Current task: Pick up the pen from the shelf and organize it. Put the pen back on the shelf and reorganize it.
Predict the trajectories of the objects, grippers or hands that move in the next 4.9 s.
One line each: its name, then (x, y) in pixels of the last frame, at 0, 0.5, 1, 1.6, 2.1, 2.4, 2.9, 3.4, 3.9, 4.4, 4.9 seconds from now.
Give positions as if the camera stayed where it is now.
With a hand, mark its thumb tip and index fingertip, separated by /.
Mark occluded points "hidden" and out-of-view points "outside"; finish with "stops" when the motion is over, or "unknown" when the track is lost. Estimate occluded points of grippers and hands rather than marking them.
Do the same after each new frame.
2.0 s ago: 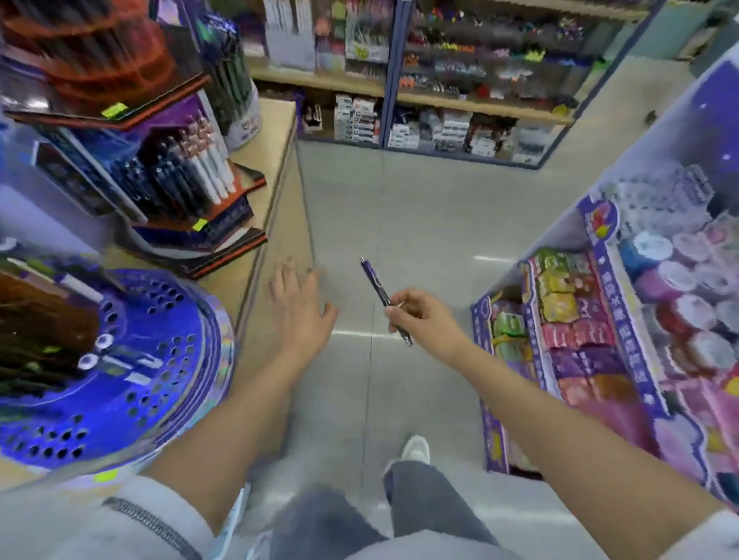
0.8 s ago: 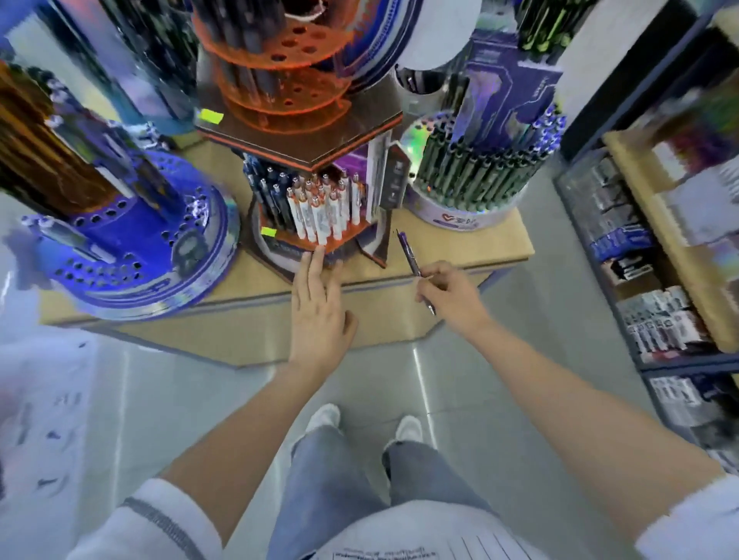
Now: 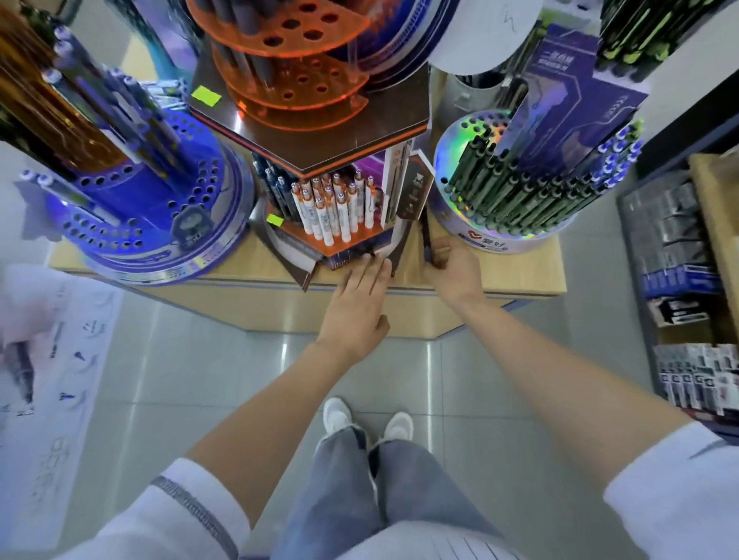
dark purple pen: (426, 237) (416, 251) hidden hidden hidden hidden hidden hidden hidden hidden hidden
left hand: (385, 311)/(384, 255) (316, 332)/(324, 303) outside outside outside outside outside outside outside outside outside
right hand: (425, 261)/(428, 253) (355, 292)/(353, 284) (31, 338)/(22, 320) outside outside outside outside outside outside outside outside

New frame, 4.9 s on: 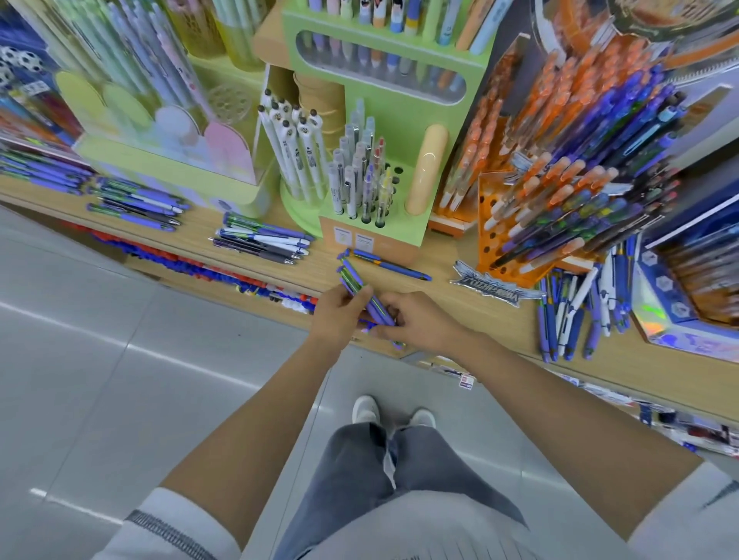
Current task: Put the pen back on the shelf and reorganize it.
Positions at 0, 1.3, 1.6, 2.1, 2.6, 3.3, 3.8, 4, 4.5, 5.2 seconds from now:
blue pen with orange accents: (389, 266) (663, 401) outside outside outside stops
bunch of purple and green pens: (368, 300) (613, 427) (724, 448) outside outside (635, 334) (597, 340) (543, 348) (434, 294) (422, 273)
left hand: (366, 287)/(372, 299) (627, 416)/(628, 420) outside/(738, 452) outside outside (547, 338)/(523, 318) (516, 334)/(508, 320) (485, 334)/(497, 333) (393, 317)/(407, 291) (398, 331)/(414, 294)
right hand: (368, 332)/(378, 322) (656, 448)/(667, 438) outside outside outside (639, 359)/(620, 358) (599, 362)/(587, 368) (544, 369)/(545, 378) (421, 316)/(424, 322) (429, 322)/(427, 293)

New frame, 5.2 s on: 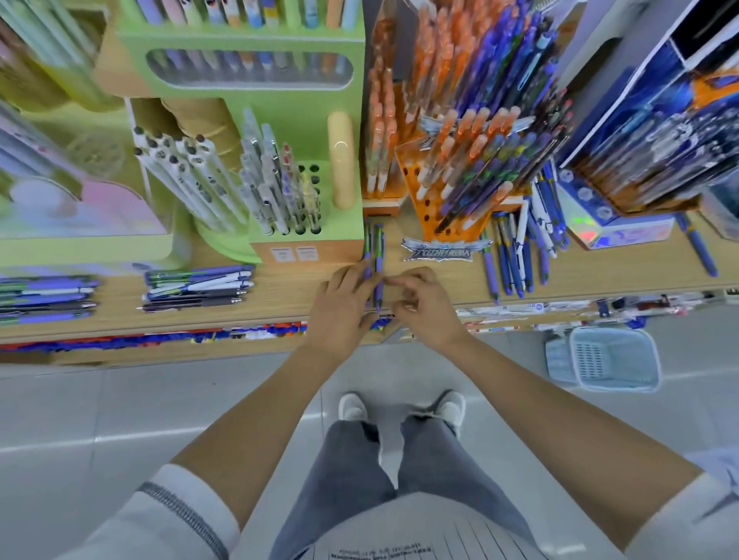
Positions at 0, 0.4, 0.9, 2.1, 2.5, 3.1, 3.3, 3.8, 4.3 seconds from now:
pair of blue and orange pens: hidden hidden (511, 248) (510, 245) (506, 249) (517, 253) (517, 262) (654, 278) (699, 251)
bunch of blue and orange pens: hidden hidden (557, 186) (581, 201) (582, 212) (596, 224) (590, 245) (718, 279) (732, 246)
left hand: (373, 325)/(374, 284) (423, 296)/(426, 279) (512, 273)/(510, 243) (518, 270)/(505, 282) (510, 272)/(499, 277) (522, 269)/(525, 270) (521, 286)/(524, 283) (651, 305)/(645, 302) (695, 272)/(703, 275)
right hand: (398, 306)/(386, 278) (501, 272)/(496, 262) (561, 221)/(563, 215) (565, 224)/(569, 234) (569, 237)/(565, 236) (585, 239)/(588, 244) (581, 261)/(575, 269) (714, 296)/(706, 308) (730, 259)/(730, 267)

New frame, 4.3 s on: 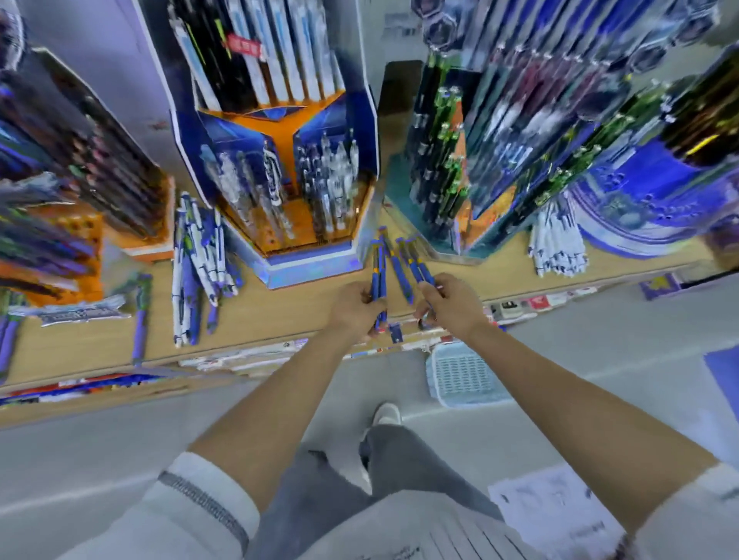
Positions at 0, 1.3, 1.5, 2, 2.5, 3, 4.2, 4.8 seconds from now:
pair of white pens with green clips: hidden hidden hidden (176, 284) (178, 262) (187, 266) (183, 282) (158, 298)
bunch of white pens with green clips: hidden hidden hidden (198, 246) (213, 241) (205, 246) (197, 304) (196, 271)
left hand: (383, 302)/(380, 307) (310, 295)/(321, 283) (199, 304)/(203, 295) (140, 324)/(138, 314) (169, 280)/(169, 266) (193, 282)/(183, 295) (188, 292)/(188, 307) (152, 305)/(159, 317)
right hand: (420, 284)/(421, 293) (370, 281)/(362, 265) (280, 292)/(270, 278) (209, 271)/(221, 264) (216, 266)/(233, 261) (209, 271)/(219, 276) (199, 319)/(209, 324) (197, 280)/(211, 287)

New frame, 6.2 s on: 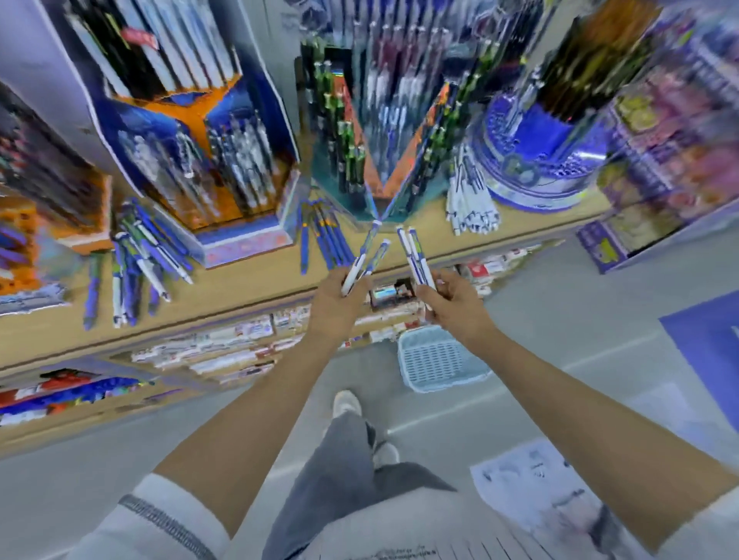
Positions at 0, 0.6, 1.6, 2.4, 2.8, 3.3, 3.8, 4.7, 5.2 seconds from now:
pair of white pens with green clips: (363, 261) (444, 206) (447, 182) (445, 184) (444, 180) (443, 191) (443, 191) hidden hidden
bunch of white pens with green clips: (416, 259) (492, 187) (485, 161) (491, 158) (481, 158) (479, 160) (479, 161) hidden hidden
left hand: (366, 275)/(360, 287) (449, 220)/(450, 224) (462, 191)/(458, 189) (459, 196)/(453, 193) (457, 185)/(443, 180) (460, 195)/(442, 163) (444, 218)/(434, 205) (291, 285)/(291, 262) (142, 328)/(139, 309)
right hand: (417, 289)/(418, 287) (483, 211)/(487, 210) (485, 188)/(483, 154) (483, 183)/(482, 188) (483, 172)/(482, 176) (479, 184)/(479, 168) (471, 203)/(466, 197) (322, 266)/(318, 248) (203, 300)/(192, 279)

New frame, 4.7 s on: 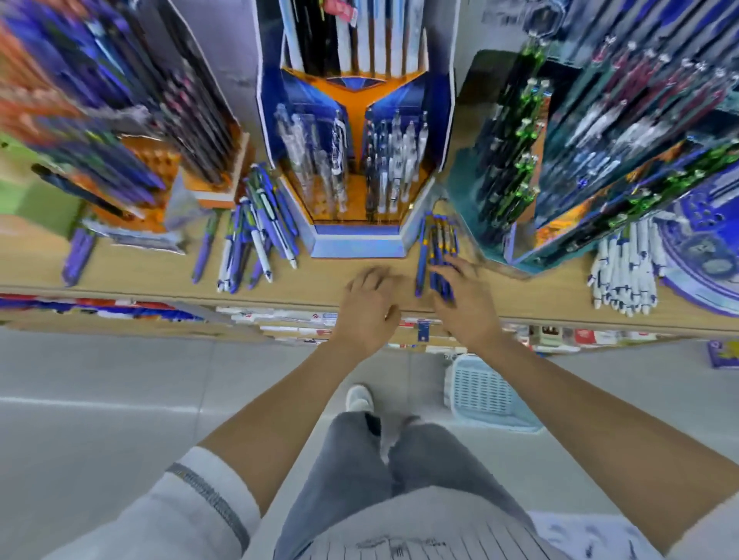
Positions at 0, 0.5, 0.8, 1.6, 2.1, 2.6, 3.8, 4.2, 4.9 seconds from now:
pair of purple and green pens: hidden hidden hidden (229, 238) (233, 241) (217, 235) (160, 264) (56, 278) (56, 235)
purple pen with green clip: hidden hidden hidden (257, 237) (264, 249) (254, 233) (212, 261) (124, 278) (95, 238)
left hand: (392, 305)/(397, 278) (242, 307)/(242, 284) (192, 278)/(206, 256) (205, 263)/(209, 245) (242, 259)/(227, 261) (205, 252)/(216, 233) (166, 280)/(160, 293) (76, 297)/(66, 306) (56, 263)/(67, 262)
right hand: (430, 294)/(429, 272) (305, 298)/(299, 271) (252, 278)/(249, 256) (255, 269)/(267, 246) (264, 259)/(269, 247) (255, 250)/(256, 264) (207, 261)/(213, 266) (136, 300)/(129, 290) (85, 274)/(106, 255)

